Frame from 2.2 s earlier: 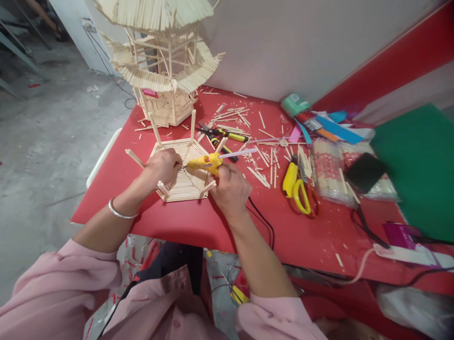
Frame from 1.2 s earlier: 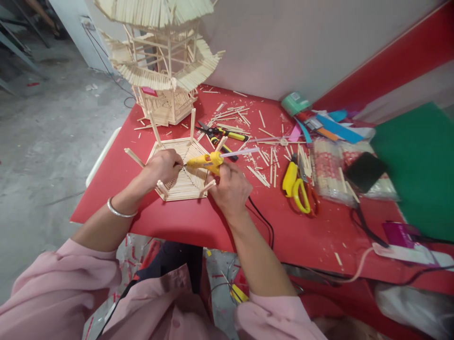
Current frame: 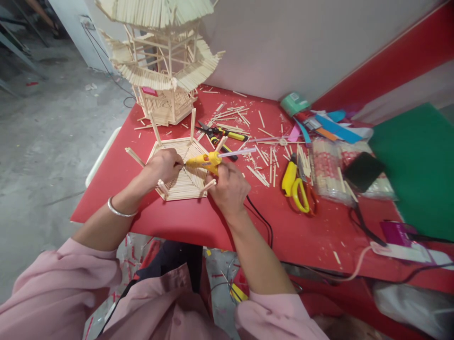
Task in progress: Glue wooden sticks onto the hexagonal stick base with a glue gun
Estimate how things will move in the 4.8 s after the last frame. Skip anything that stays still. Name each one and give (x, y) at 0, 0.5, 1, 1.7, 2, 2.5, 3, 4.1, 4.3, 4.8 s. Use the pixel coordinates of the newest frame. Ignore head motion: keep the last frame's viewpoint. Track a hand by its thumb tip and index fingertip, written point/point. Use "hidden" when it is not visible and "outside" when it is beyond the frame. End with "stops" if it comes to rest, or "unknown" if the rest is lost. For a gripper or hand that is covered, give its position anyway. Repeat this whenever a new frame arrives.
yellow hot glue gun: (208, 161) (206, 162) (207, 162) (209, 162) (219, 161) (267, 212) (255, 198) stops
short wooden stick piece: hidden hidden hidden hidden hidden hidden hidden (215, 172) (196, 172) (183, 163)
left hand: (179, 165)/(182, 168) (177, 163)/(176, 164) (177, 159)/(176, 165) (182, 153)/(175, 164) (181, 157)/(175, 160) (182, 150)/(180, 154) (178, 151)/(177, 156) (186, 153)/(183, 161) (185, 153)/(182, 161) (174, 162)/(177, 164)
right hand: (213, 172)/(216, 164) (211, 172)/(214, 163) (211, 172)/(214, 163) (213, 172)/(216, 164) (215, 172)/(223, 163) (256, 213)/(266, 211) (266, 169)/(262, 171) (215, 170)/(218, 173) (198, 170)/(199, 172) (184, 163)/(185, 166)

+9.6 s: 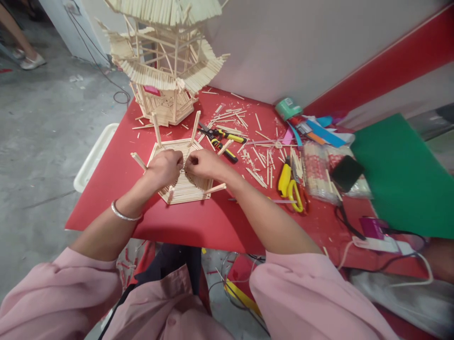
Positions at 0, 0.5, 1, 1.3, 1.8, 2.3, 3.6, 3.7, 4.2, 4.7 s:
short wooden stick piece: hidden hidden hidden hidden hidden hidden hidden hidden (250, 161) (216, 177)
left hand: (178, 164)/(180, 166) (177, 165)/(179, 165) (176, 165)/(179, 166) (175, 165)/(178, 165) (175, 165)/(178, 167) (177, 165)/(178, 166) (187, 152)/(188, 157) (187, 152)/(188, 158) (184, 150)/(186, 156) (190, 156)/(189, 161)
right hand: (190, 167)/(187, 168) (189, 165)/(188, 170) (190, 165)/(187, 169) (191, 166)/(188, 168) (190, 165)/(187, 167) (187, 167)/(187, 167) (257, 162)/(254, 163) (255, 162)/(249, 162) (253, 159)/(251, 163) (216, 178)/(217, 182)

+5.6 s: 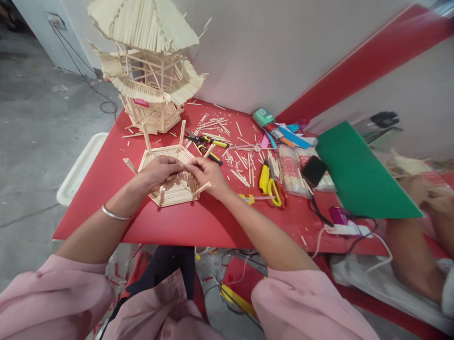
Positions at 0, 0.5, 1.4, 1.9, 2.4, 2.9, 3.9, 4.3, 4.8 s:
short wooden stick piece: (185, 166) (186, 167) (183, 164) (180, 164) (180, 165) (176, 168) (173, 171) stops
left hand: (188, 167)/(181, 172) (190, 167)/(184, 171) (181, 165)/(180, 171) (178, 163)/(178, 169) (177, 164)/(177, 171) (171, 166)/(172, 173) (167, 168)/(170, 169) stops
right hand: (185, 165)/(187, 169) (188, 167)/(185, 169) (184, 164)/(184, 168) (182, 163)/(182, 167) (182, 164)/(181, 167) (177, 168)/(178, 172) (177, 172)/(174, 176) stops

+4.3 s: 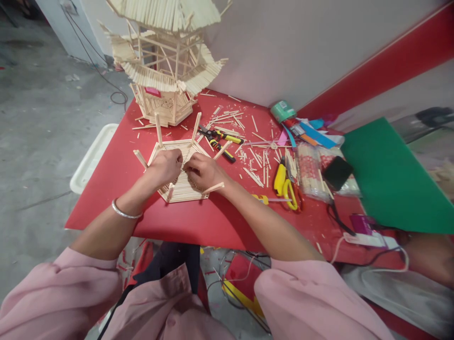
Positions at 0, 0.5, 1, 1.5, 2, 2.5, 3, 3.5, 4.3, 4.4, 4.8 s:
yellow hot glue gun: (261, 199) (261, 199) (261, 199) (261, 199) (261, 199) (261, 199) (259, 204) (236, 177) (210, 166) stops
right hand: (190, 171)/(183, 172) (189, 170)/(183, 172) (186, 171)/(181, 172) (186, 172)/(182, 174) (223, 176)/(210, 169) (268, 227)/(270, 214) (258, 217)/(258, 210) (221, 187)/(233, 187) (208, 176)/(215, 167) (209, 175)/(214, 166) (211, 176)/(216, 171)

